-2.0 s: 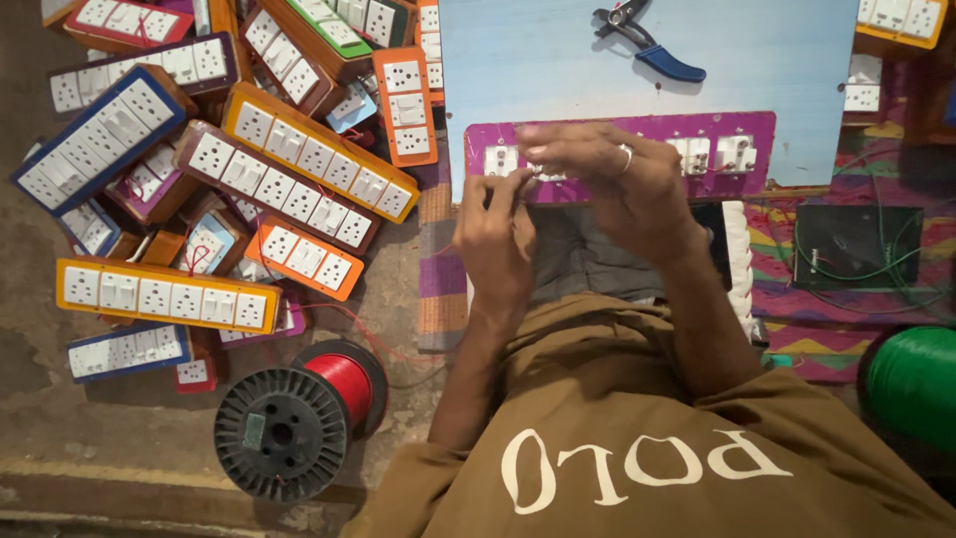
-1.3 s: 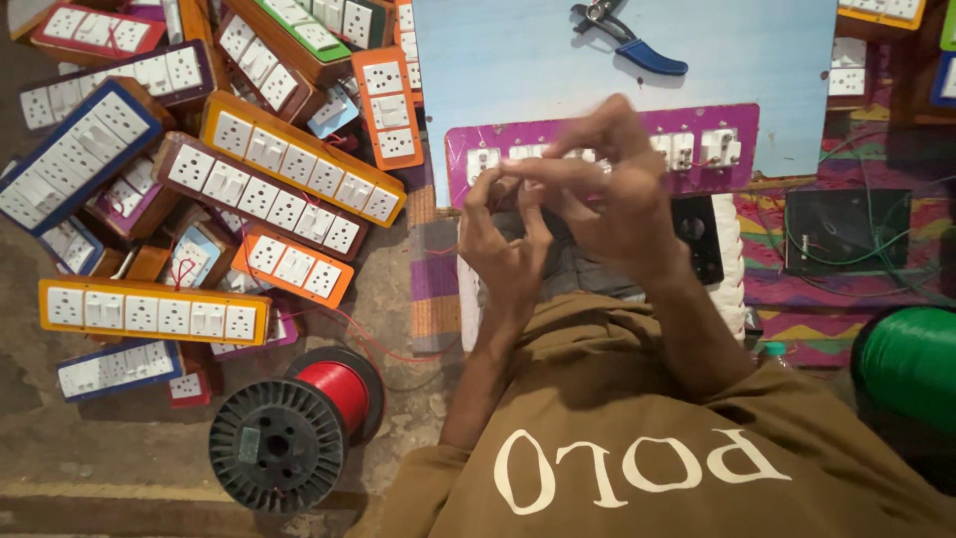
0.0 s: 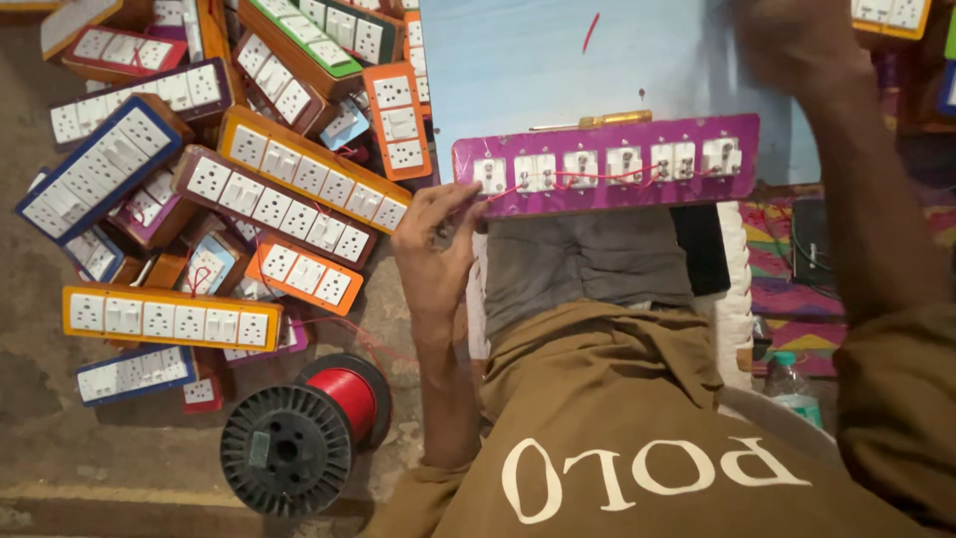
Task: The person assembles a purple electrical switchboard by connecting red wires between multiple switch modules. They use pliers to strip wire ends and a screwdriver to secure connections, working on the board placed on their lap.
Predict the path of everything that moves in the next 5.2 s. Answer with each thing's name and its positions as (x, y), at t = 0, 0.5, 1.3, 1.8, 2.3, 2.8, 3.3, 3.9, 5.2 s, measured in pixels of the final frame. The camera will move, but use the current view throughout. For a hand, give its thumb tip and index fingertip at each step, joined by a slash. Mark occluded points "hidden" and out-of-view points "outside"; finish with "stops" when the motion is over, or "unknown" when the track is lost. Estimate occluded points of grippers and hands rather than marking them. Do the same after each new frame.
yellow-handled screwdriver: (597, 121) (597, 121) (597, 121) (597, 121) (597, 121) (597, 121) (616, 117) (501, 161) (546, 205)
blue-handled wire stripper pliers: (533, 174) (492, 235) (535, 261) (568, 210) (587, 208) (655, 114) (610, 46) stops
red wire from the spool: (370, 338) (367, 341) (364, 349) (368, 343) (371, 345) (367, 343) (362, 340) (356, 345) (346, 355)
left hand: (475, 213)/(473, 179) (466, 198)/(442, 179) (513, 262)/(480, 262) (514, 194)/(493, 201) (562, 218)/(521, 197) (505, 192)/(464, 203) (487, 189)/(454, 192) (495, 185)/(449, 192) (486, 176)/(437, 189)
right hand: outside (495, 259)/(488, 252) (525, 274)/(534, 245) (564, 234)/(585, 166) (580, 232)/(601, 185) (615, 144)/(661, 88) (623, 104)/(606, 98) (501, 167)/(499, 133) (534, 202)/(532, 179)

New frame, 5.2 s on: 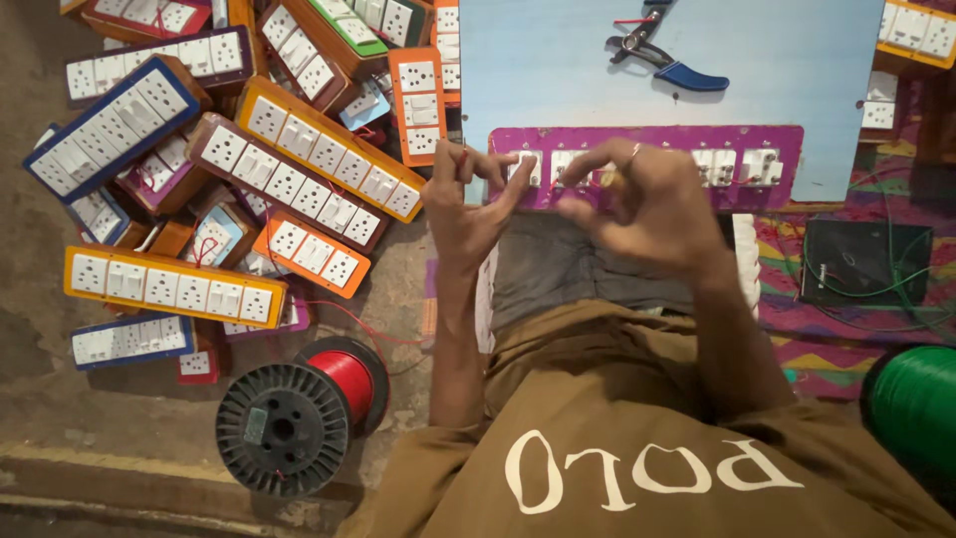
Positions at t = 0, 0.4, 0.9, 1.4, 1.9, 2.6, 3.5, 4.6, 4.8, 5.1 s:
yellow-handled screwdriver: (586, 194) (572, 206) (566, 195) (586, 113) (537, 164) hidden hidden (892, 181) (898, 184) (916, 183)
red wire from the spool: (370, 329) (376, 314) (376, 311) (379, 318) (381, 316) (387, 318) (402, 310) (470, 302) (479, 302) (480, 304)
left hand: (525, 160)/(475, 169) (501, 167)/(487, 161) (500, 166)/(483, 165) (506, 168)/(482, 171) (518, 177)/(487, 178) (508, 184)/(492, 190) (529, 170)/(508, 171) (793, 183)/(774, 177) (811, 192)/(794, 179) (759, 214)/(778, 190)
right hand: (574, 190)/(574, 166) (541, 182)/(545, 171) (533, 180)/(537, 166) (571, 131)/(577, 86) (531, 165)/(534, 151) (540, 192)/(520, 165) (695, 174)/(728, 131) (876, 179)/(920, 170) (888, 187)/(893, 175) (906, 212)/(913, 193)

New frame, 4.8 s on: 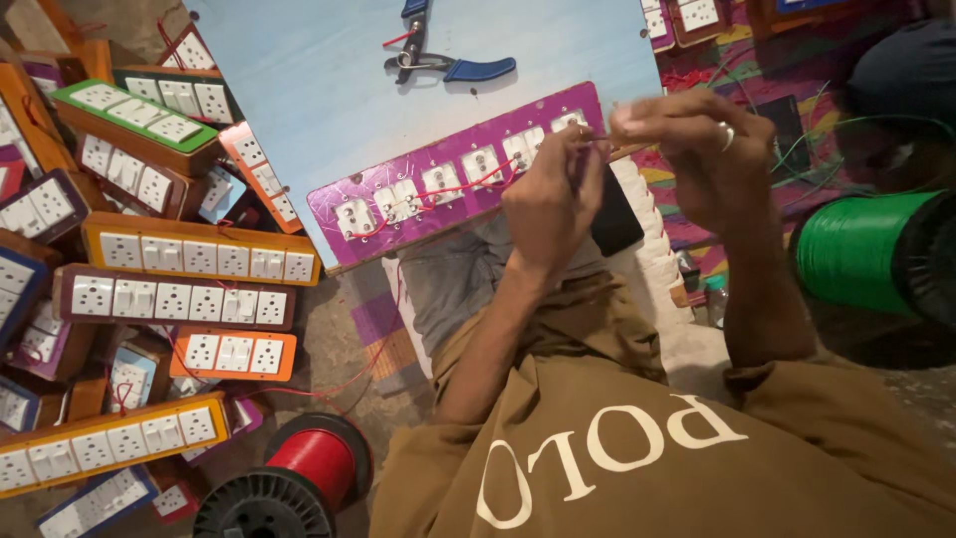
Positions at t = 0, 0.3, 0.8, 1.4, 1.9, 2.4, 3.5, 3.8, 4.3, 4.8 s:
yellow-handled screwdriver: (618, 142) (624, 140) (618, 143) (620, 129) (625, 134) (620, 149) (440, 142) stops
blue-handled wire stripper pliers: (426, 54) (426, 54) (426, 54) (426, 54) (426, 54) (426, 54) (631, 77) (510, 232) (539, 246) (585, 227)
red wire from the spool: (344, 389) (346, 389) (342, 390) (338, 374) (343, 375) (339, 373) (311, 390) (314, 407) (334, 375) (345, 380)
left hand: (599, 150)/(578, 145) (571, 186)/(570, 161) (574, 183)/(571, 160) (570, 166)/(586, 126) (577, 166)/(593, 129) (594, 156)/(580, 129) (492, 214)/(477, 202) (479, 215)/(463, 204) (498, 243)/(495, 223) (505, 212)/(492, 207)
right hand: (635, 134)/(625, 127) (650, 155)/(644, 139) (659, 131)/(647, 135) (645, 117)/(644, 94) (635, 122)/(640, 101) (635, 152)/(647, 122) (625, 118)/(598, 131) (517, 258)/(508, 234) (544, 259)/(539, 221) (569, 237)/(578, 204)

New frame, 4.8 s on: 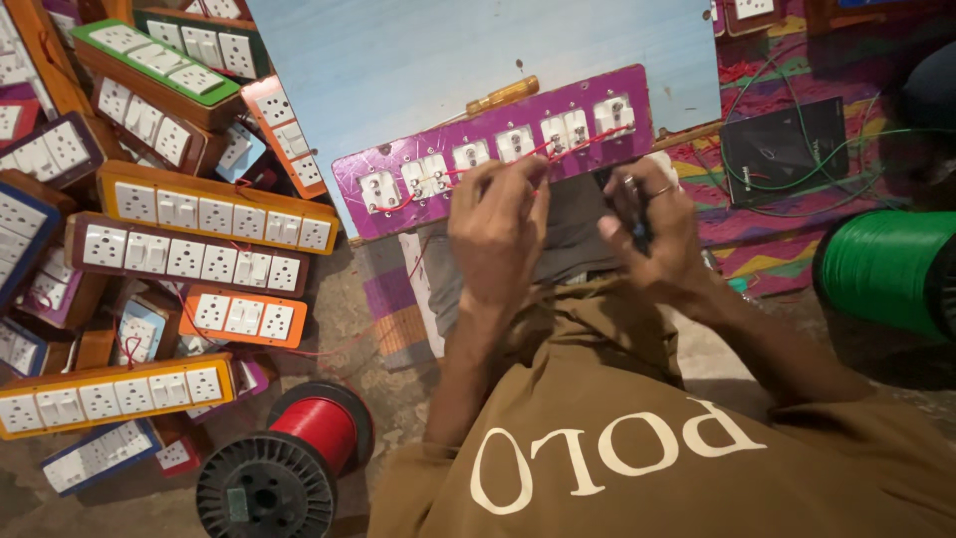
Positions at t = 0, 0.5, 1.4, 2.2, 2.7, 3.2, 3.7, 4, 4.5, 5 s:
yellow-handled screwdriver: (490, 102) (490, 102) (490, 102) (564, 142) (560, 163) (604, 139) (624, 184) (619, 189) (610, 185) (609, 179)
blue-handled wire stripper pliers: (635, 209) (692, 157) outside stops
left hand: (543, 187)/(531, 181) (636, 140)/(589, 130) (546, 173)/(512, 169) (537, 172)/(511, 156) (534, 173)/(513, 153) (539, 156)/(506, 148) (526, 195)/(507, 200) (482, 212)/(483, 190) (506, 215)/(511, 178) (506, 212)/(513, 170)
right hand: (606, 220)/(618, 187) (667, 179)/(695, 118) (509, 88)/(500, 58) (586, 128)/(620, 75) (542, 197)/(539, 167) (670, 105)/(660, 74) (568, 164)/(574, 152) (561, 166)/(564, 156) (556, 166)/(559, 153) (551, 163)/(557, 150)

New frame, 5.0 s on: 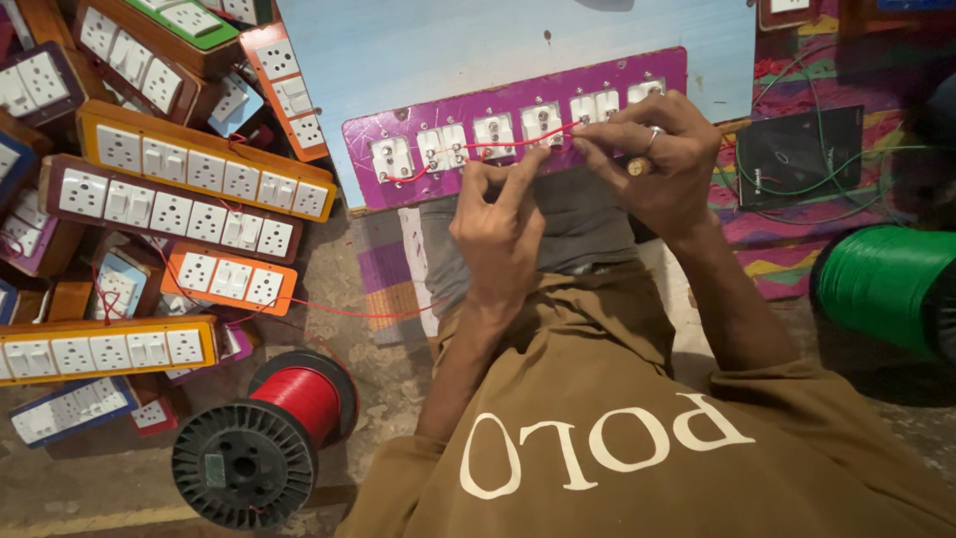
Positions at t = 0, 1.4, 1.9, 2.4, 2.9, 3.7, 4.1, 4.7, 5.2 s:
yellow-handled screwdriver: (638, 164) (588, 143) (583, 138) (592, 133) (600, 130) (610, 145) (659, 100) (729, 37) (687, 108)
red wire from the spool: (367, 315) (316, 359) (315, 349) (315, 341) (322, 334) (324, 372) (324, 370) (303, 382) (325, 374)
left hand: (526, 191)/(540, 146) (520, 139)/(516, 114) (528, 153)/(518, 116) (533, 141)/(520, 108) (539, 131)/(525, 99) (518, 147)/(513, 137) (527, 177)/(525, 181) (500, 236)/(519, 206) (534, 226)/(540, 214)
right hand: (577, 144)/(585, 131) (552, 118)/(556, 98) (546, 105)/(554, 87) (549, 98)/(555, 75) (556, 98)/(563, 74) (551, 127)/(566, 75) (565, 165)/(548, 152) (642, 63)/(653, 28) (596, 165)/(560, 163)

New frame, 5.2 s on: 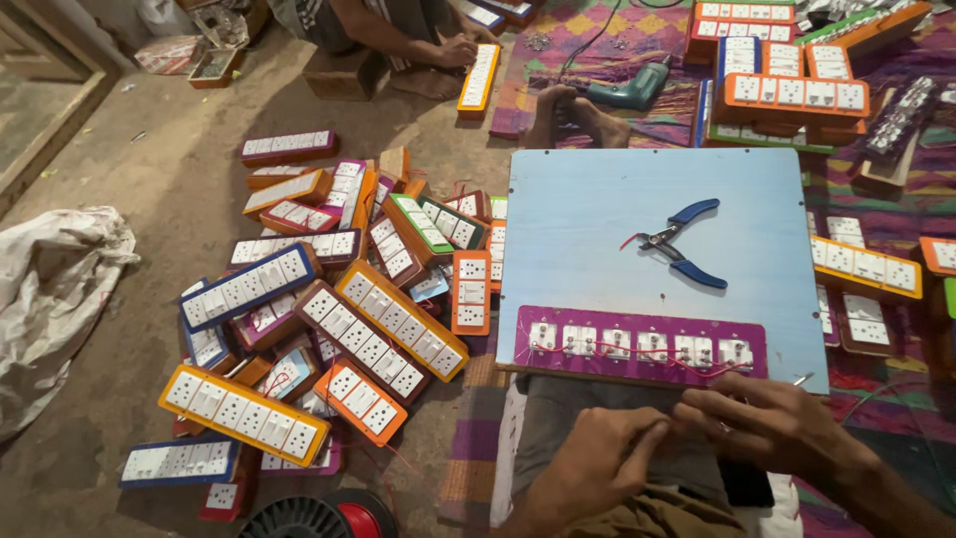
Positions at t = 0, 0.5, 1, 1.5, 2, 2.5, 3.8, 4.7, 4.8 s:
yellow-handled screwdriver: (780, 393) (782, 388) (785, 383) hidden hidden hidden (731, 403) stops
red wire from the spool: (445, 504) (446, 500) (445, 504) (446, 440) (467, 441) (480, 431) (502, 437) (496, 446) (494, 448)
left hand: (656, 431)/(661, 425) (658, 394)/(672, 376) (666, 409)/(681, 393) (645, 374)/(645, 367) (667, 382)/(652, 382) (663, 388)/(648, 387) (658, 400)/(662, 379) (654, 410)/(665, 380) (652, 415)/(664, 378)
right hand: (705, 421)/(677, 406) (695, 383)/(701, 381) (697, 413)/(691, 391) (694, 370)/(705, 362) (678, 379)/(677, 363) (688, 382)/(678, 364) (690, 388)/(695, 373) stops

